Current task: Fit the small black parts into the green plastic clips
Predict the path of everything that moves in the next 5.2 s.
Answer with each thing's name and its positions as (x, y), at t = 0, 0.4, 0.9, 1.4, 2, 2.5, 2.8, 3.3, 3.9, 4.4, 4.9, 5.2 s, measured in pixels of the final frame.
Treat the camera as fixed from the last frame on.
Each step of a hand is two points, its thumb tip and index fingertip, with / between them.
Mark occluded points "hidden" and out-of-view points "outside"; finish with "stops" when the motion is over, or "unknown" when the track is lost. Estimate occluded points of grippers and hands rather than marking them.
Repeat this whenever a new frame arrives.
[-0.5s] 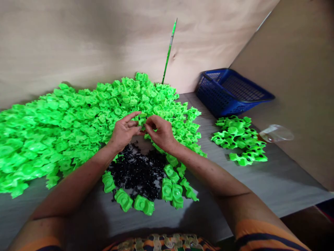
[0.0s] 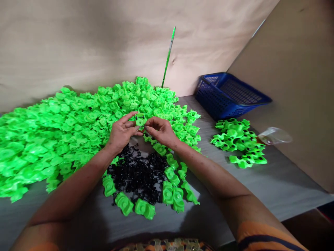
green plastic clip: (140, 121) (141, 122) (141, 122) (135, 123) (138, 126) (143, 123) (148, 124) (157, 116) (242, 123) hidden hidden hidden
left hand: (143, 127)/(139, 112) (143, 129)/(140, 113) (144, 129)/(140, 113) (136, 122)/(133, 113) (139, 126)/(137, 117) (140, 121)/(139, 118) (147, 128)/(146, 119) (147, 125)/(144, 119) (153, 143)/(150, 141) (141, 130)/(143, 130) (143, 126)/(137, 117) (142, 122)/(138, 121)
right hand: (143, 127)/(146, 128) (141, 127)/(146, 129) (141, 126)/(146, 129) (149, 142)/(151, 140) (147, 130)/(144, 132) (139, 132)/(143, 115) (138, 129)/(143, 120) (153, 119)/(152, 110) (230, 120)/(236, 114) (159, 135)/(155, 135) (141, 130)/(141, 130) (135, 131)/(136, 131)

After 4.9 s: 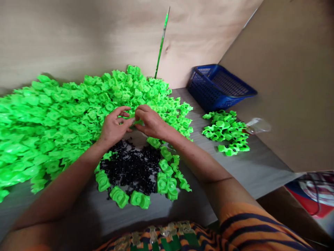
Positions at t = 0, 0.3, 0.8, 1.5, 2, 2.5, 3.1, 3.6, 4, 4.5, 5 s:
green plastic clip: (133, 117) (132, 117) (107, 102) (118, 109) (124, 114) (130, 118) (132, 117) (131, 114) (132, 116) (131, 116) (133, 120)
left hand: (136, 118)/(130, 109) (136, 114)/(131, 113) (106, 96)/(107, 97) (114, 106)/(115, 100) (123, 112)/(125, 102) (131, 119)/(132, 108) (131, 118)/(132, 109) (132, 115)/(133, 104) (134, 116)/(134, 105) (131, 115)/(135, 106) (130, 122)/(139, 107)
right hand: (134, 123)/(134, 123) (128, 124)/(129, 124) (130, 146)/(127, 144) (134, 153)/(134, 159) (131, 155)/(131, 152) (137, 131)/(137, 131) (138, 122)/(136, 124) (136, 122)/(135, 124) (137, 118)/(138, 119) (136, 120)/(134, 123) (137, 118)/(135, 120)

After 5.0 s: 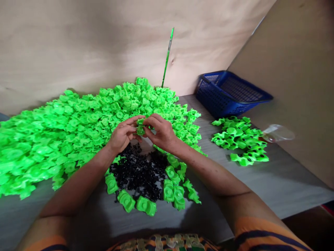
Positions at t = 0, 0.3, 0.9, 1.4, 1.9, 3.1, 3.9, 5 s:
green plastic clip: (140, 127) (141, 128) (141, 126) (140, 127) (140, 129) (133, 120) (139, 123) (138, 120)
left hand: (137, 129)/(146, 116) (141, 125)/(146, 118) (142, 123)/(145, 118) (141, 123)/(144, 118) (141, 124)/(145, 121) (132, 120)/(135, 109) (139, 134)/(142, 113) (142, 128)/(140, 110)
right hand: (144, 125)/(142, 128) (146, 125)/(142, 127) (146, 124)/(146, 124) (145, 123)/(146, 127) (145, 125)/(147, 130) (143, 143)/(140, 145) (146, 129)/(146, 131) (143, 125)/(146, 129)

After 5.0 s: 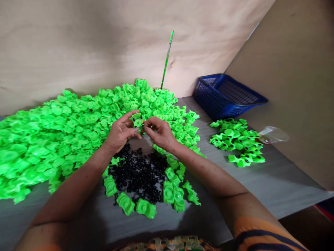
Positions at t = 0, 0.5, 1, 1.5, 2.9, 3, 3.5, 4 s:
green plastic clip: (138, 121) (137, 123) (139, 121) (138, 122) (141, 121) (140, 121) (120, 109) (120, 112)
left hand: (141, 129)/(140, 111) (140, 132)/(140, 112) (141, 128)/(140, 111) (138, 128)/(141, 113) (143, 127)/(140, 112) (143, 127)/(139, 112) (118, 105)/(118, 98) (124, 106)/(121, 104)
right hand: (143, 127)/(145, 131) (144, 127)/(146, 132) (144, 127)/(146, 132) (144, 126)/(144, 131) (145, 128)/(146, 133) (144, 128)/(145, 133) (125, 162)/(122, 161) (113, 163)/(111, 157)

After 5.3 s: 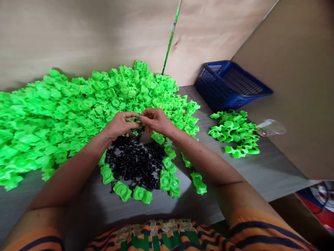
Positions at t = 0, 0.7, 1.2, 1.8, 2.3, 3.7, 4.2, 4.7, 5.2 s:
green plastic clip: (138, 124) (138, 122) (140, 119) (139, 116) (138, 113) (137, 110) stops
left hand: (141, 125)/(141, 118) (141, 123)/(142, 115) (141, 120)/(143, 112) (138, 114)/(138, 107) (136, 110)/(136, 103) (142, 118)/(139, 102) stops
right hand: (134, 118)/(140, 120) (140, 123)/(144, 122) (151, 115)/(152, 117) (147, 117)/(147, 117) (145, 113)/(144, 114) (141, 116)/(142, 116) (139, 117)/(143, 116) (139, 116)/(143, 117) (142, 117)/(142, 114)

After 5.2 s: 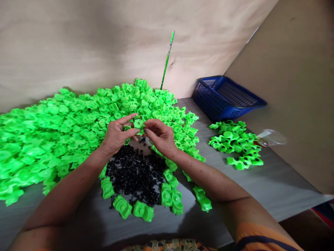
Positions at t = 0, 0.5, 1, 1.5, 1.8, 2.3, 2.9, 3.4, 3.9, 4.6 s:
green plastic clip: (139, 123) (138, 124) (139, 124) (132, 118) (132, 118) (136, 122) (142, 128) (144, 131) (143, 131) (142, 128)
left hand: (142, 131)/(140, 115) (142, 131)/(139, 114) (142, 129)/(139, 114) (135, 124)/(131, 110) (135, 125)/(133, 111) (137, 128)/(135, 114) (142, 133)/(143, 119) (144, 135)/(146, 123) (145, 128)/(145, 123) (145, 131)/(143, 119)
right hand: (141, 130)/(142, 127) (141, 131)/(142, 130) (142, 131)/(142, 130) (143, 141)/(141, 145) (144, 155)/(142, 155) (147, 147)/(143, 149) (149, 128)/(147, 130) (151, 128)/(148, 131) (148, 128)/(148, 128) (148, 127)/(149, 130)

